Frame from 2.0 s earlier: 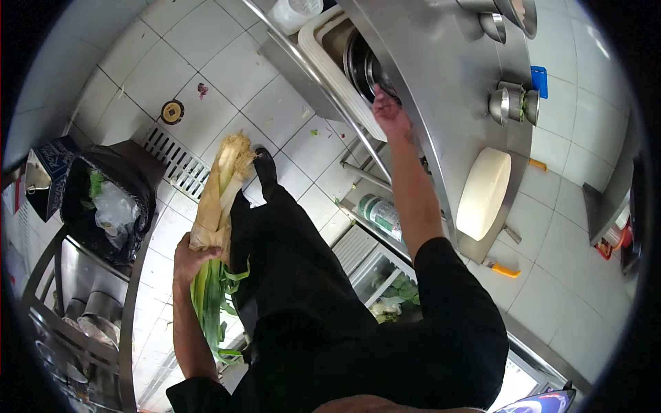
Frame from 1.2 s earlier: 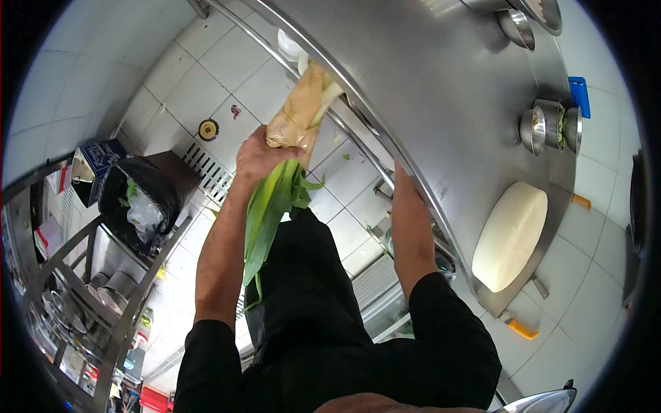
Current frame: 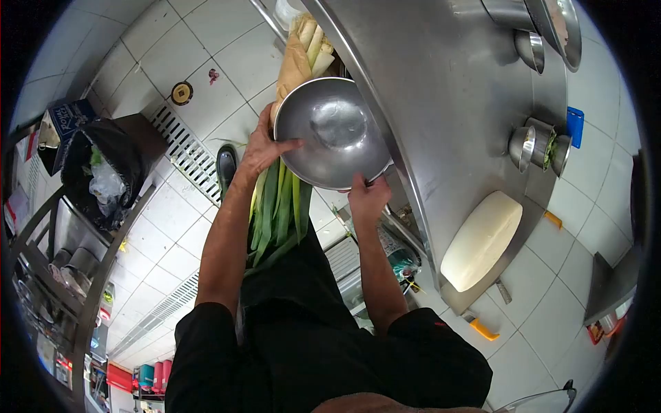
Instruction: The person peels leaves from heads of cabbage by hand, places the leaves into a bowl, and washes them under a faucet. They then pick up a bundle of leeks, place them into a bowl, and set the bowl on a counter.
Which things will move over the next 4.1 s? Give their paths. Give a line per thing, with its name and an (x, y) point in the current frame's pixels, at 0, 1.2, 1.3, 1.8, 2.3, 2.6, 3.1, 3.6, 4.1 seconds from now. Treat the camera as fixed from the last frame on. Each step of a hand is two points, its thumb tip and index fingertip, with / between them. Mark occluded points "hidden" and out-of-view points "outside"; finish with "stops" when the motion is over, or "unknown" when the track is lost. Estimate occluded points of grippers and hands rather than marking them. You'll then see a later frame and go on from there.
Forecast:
bundle of leeks wrapped in brown tape: (283, 155) (236, 189) (235, 188) (235, 194) (238, 194) (239, 179) (290, 123) (311, 86) (309, 90)
steel mixing bowl: (333, 132) (257, 145) (258, 145) (256, 145) (262, 159) (354, 116) hidden hidden hidden
steel mixing bowl: hidden (375, 82) (376, 92) (283, 171) (279, 165) (366, 125) hidden hidden hidden
left hand: (304, 143)/(275, 103) (228, 161)/(218, 146) (226, 160)/(214, 148) (232, 169)/(219, 158) (237, 165)/(229, 158) (234, 175)/(233, 161) (306, 108)/(303, 81) (365, 69)/(363, 41) (229, 248)/(200, 226)
right hand: (363, 173)/(361, 170) (390, 98)/(392, 97) (397, 116)/(400, 114) (319, 167)/(320, 161) (309, 168)/(314, 156) (383, 155)/(388, 148) (368, 173)/(365, 175) (321, 267)/(320, 269) (313, 236)/(317, 242)

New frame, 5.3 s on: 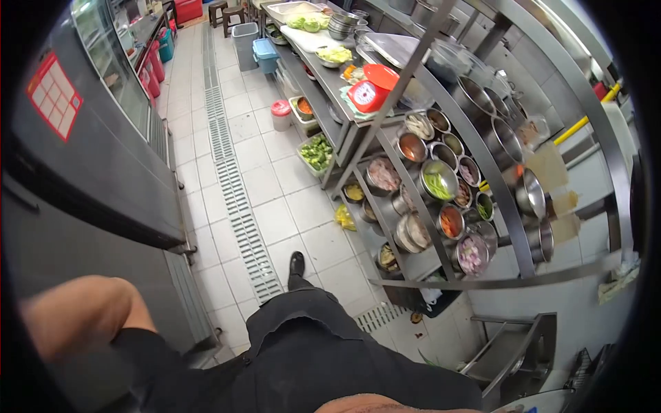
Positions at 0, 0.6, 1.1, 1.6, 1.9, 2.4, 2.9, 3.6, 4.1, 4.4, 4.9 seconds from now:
white plastic basket lined with brown paper: (292, 11) (292, 11) (292, 11) (292, 11) (292, 11) (289, 9) outside outside stops
right hand: (373, 343)/(370, 347) (314, 157)/(314, 159) (300, 168)/(300, 172) (287, 97)/(284, 101) (277, 101)/(274, 106) (226, 74)/(226, 76) (259, 61)/(252, 70) (246, 73)/(246, 83) (223, 86)/(223, 94) (206, 87)/(207, 96) (223, 99)/(220, 100)

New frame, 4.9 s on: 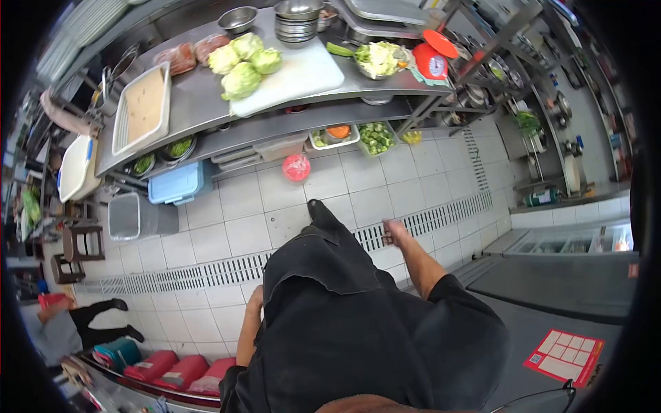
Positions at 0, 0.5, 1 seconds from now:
left hand: (273, 290)/(268, 286) (258, 241)/(251, 240) (253, 89)/(219, 72)
right hand: (381, 222)/(384, 226) (382, 64)/(395, 42) (334, 50)/(339, 30)

